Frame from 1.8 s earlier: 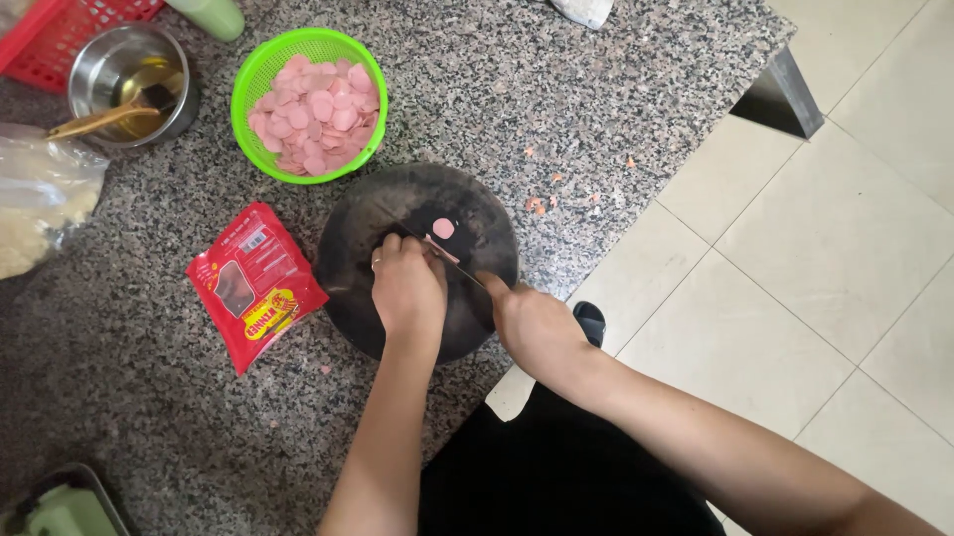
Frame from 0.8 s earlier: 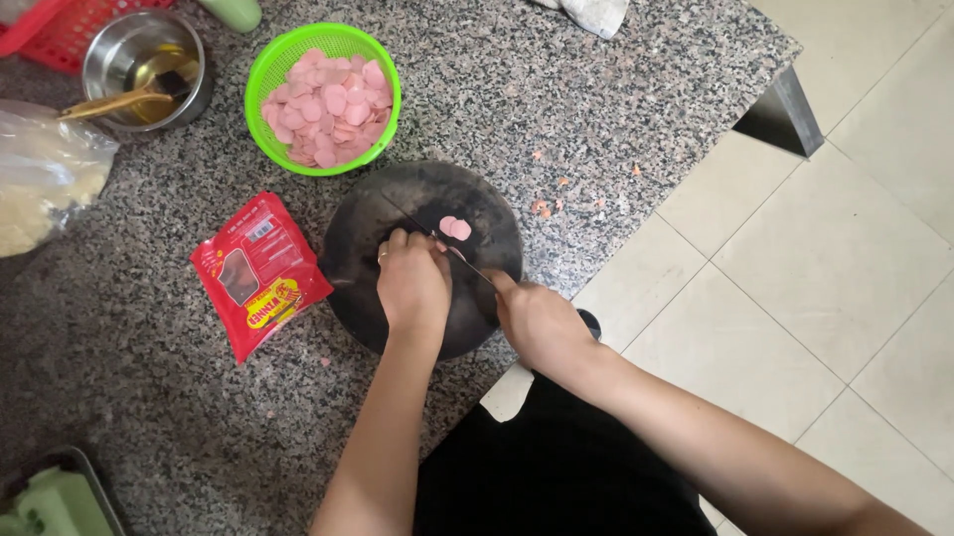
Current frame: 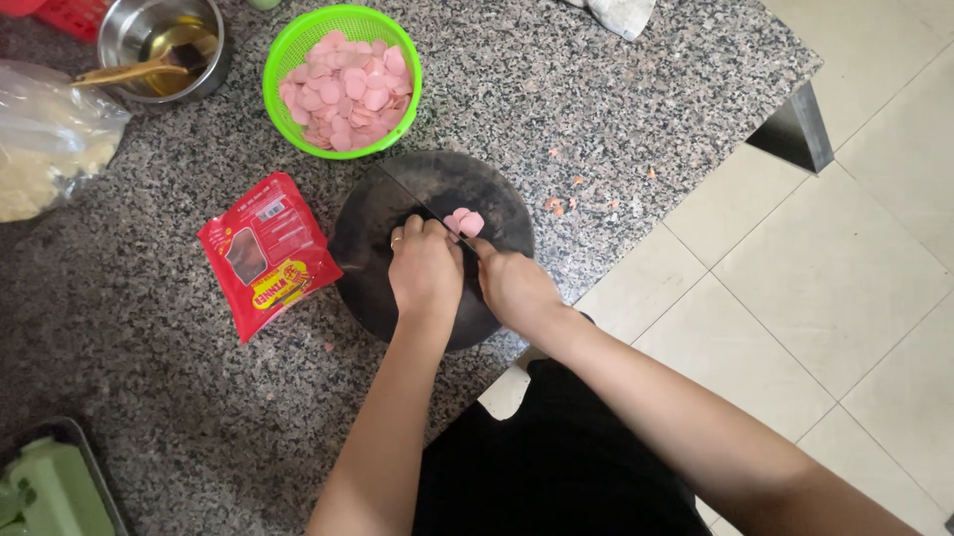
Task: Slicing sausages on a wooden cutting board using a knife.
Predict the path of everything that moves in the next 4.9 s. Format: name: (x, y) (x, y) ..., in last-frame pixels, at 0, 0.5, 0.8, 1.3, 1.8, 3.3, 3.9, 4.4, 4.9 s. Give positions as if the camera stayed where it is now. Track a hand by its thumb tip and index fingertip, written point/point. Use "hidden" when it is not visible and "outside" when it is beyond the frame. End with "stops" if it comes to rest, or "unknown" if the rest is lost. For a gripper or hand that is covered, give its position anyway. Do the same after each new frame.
kitchen knife with dark blade: (443, 222) (464, 241) (459, 236) (451, 229) (468, 247) (469, 247) (460, 238) (450, 228) (459, 239)
right hand: (485, 266)/(479, 251) (508, 287)/(503, 271) (499, 280)/(497, 271) (487, 269)/(482, 254) (510, 294)/(502, 276) (513, 296)/(505, 275) (498, 285)/(496, 273) (489, 273)/(487, 260) (498, 286)/(498, 278)

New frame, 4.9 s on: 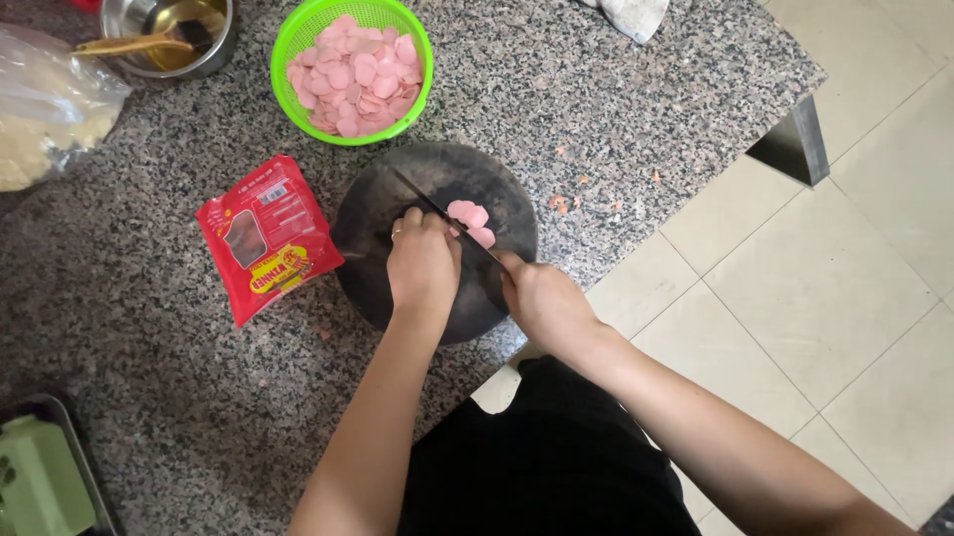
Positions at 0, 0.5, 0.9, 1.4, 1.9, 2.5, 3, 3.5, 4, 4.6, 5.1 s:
kitchen knife with dark blade: (465, 232) (449, 219) (465, 232) (459, 227) (449, 217) (461, 234) (440, 216) (461, 222) (457, 232) (448, 226) (459, 231)
right hand: (503, 281)/(503, 274) (481, 259)/(479, 245) (501, 281)/(502, 273) (494, 273)/(495, 265) (485, 261)/(481, 246) (501, 281)/(504, 276) (469, 257)/(472, 247) (499, 272)/(495, 255) (496, 278)/(497, 272) (481, 267)/(479, 255) (498, 277)/(496, 269)

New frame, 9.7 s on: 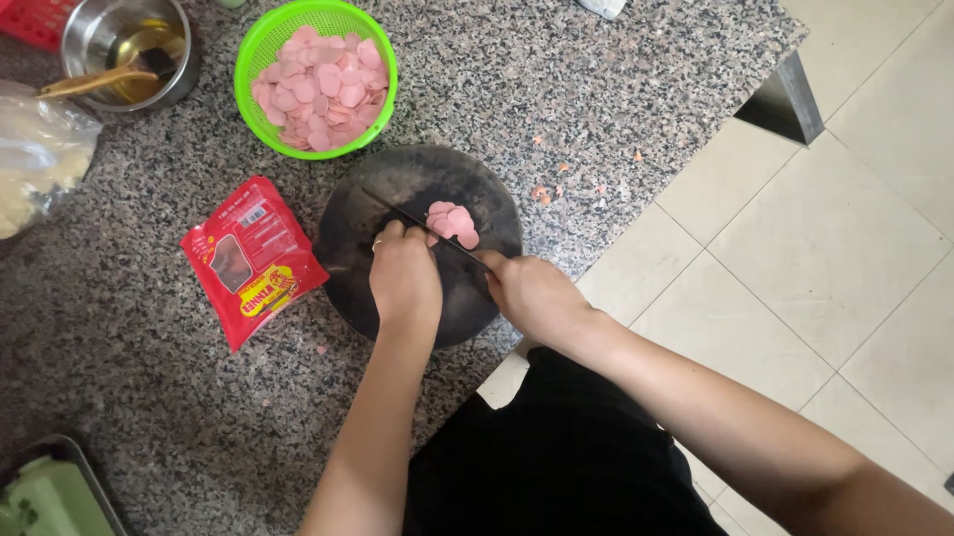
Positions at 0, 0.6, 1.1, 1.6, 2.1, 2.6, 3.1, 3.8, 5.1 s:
kitchen knife with dark blade: (449, 243) (444, 242) (424, 226) (440, 242) (458, 237) (444, 255) (429, 241) (448, 252) (446, 250)
left hand: (427, 242)/(424, 251) (427, 244)/(425, 250) (428, 244)/(423, 249) (433, 250)/(424, 254) (429, 248)/(424, 254) (432, 256)/(422, 258) stops
right hand: (491, 279)/(483, 266) (489, 279)/(482, 268) (465, 266)/(465, 262) (470, 273)/(467, 263) (493, 277)/(484, 259) (498, 294)/(480, 266) (473, 276)/(455, 256) (503, 292)/(483, 268) (499, 290)/(481, 266)

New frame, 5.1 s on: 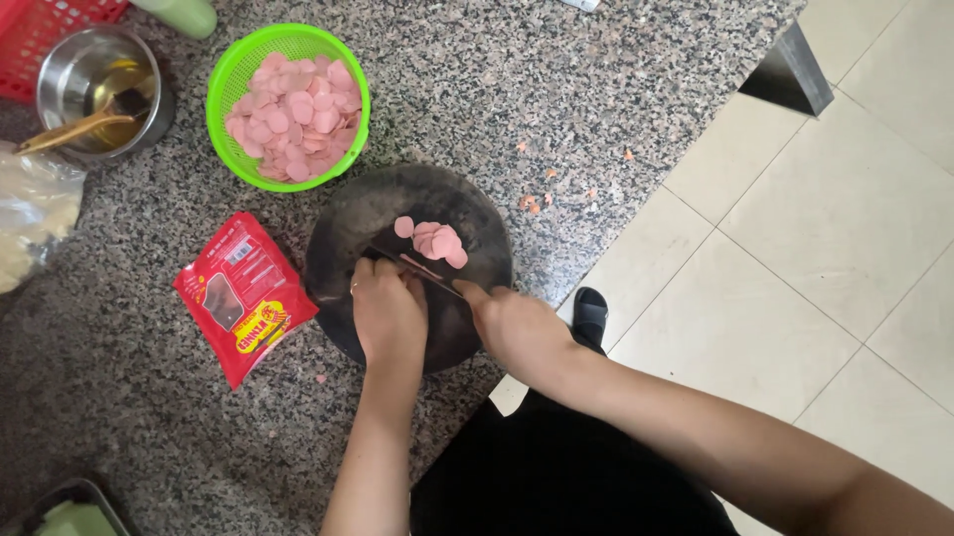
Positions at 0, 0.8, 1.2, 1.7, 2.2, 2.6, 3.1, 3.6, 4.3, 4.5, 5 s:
kitchen knife with dark blade: (428, 275) (405, 260) (426, 275) (417, 270) (425, 269) (432, 281) (413, 270) (424, 268) (422, 274) (405, 261) (425, 262)
right hand: (485, 313)/(466, 288) (451, 290)/(434, 271) (477, 308)/(461, 290) (465, 301)/(447, 282) (466, 299)/(455, 283) (489, 315)/(470, 292) (460, 300)/(443, 281) (467, 302)/(456, 286) (473, 304)/(453, 284) (453, 293)/(435, 270) (466, 294)/(453, 274)

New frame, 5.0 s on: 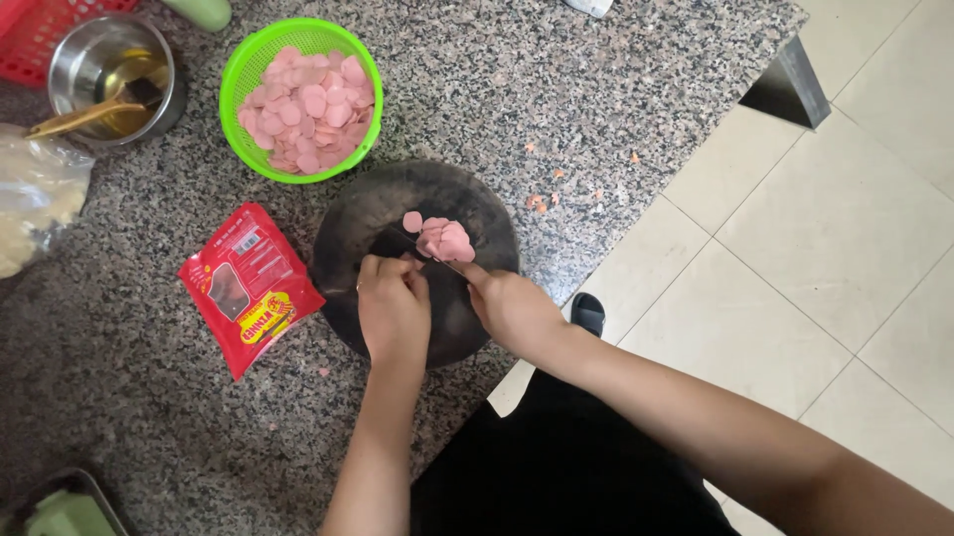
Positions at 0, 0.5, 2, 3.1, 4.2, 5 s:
kitchen knife with dark blade: (434, 258) (429, 273) (430, 270) (436, 273) (441, 272) (408, 252)
right hand: (474, 291)/(461, 271) (484, 305)/(463, 282) (484, 302)/(464, 282) (489, 302)/(471, 283) (494, 303)/(471, 278) (446, 275)/(437, 266)

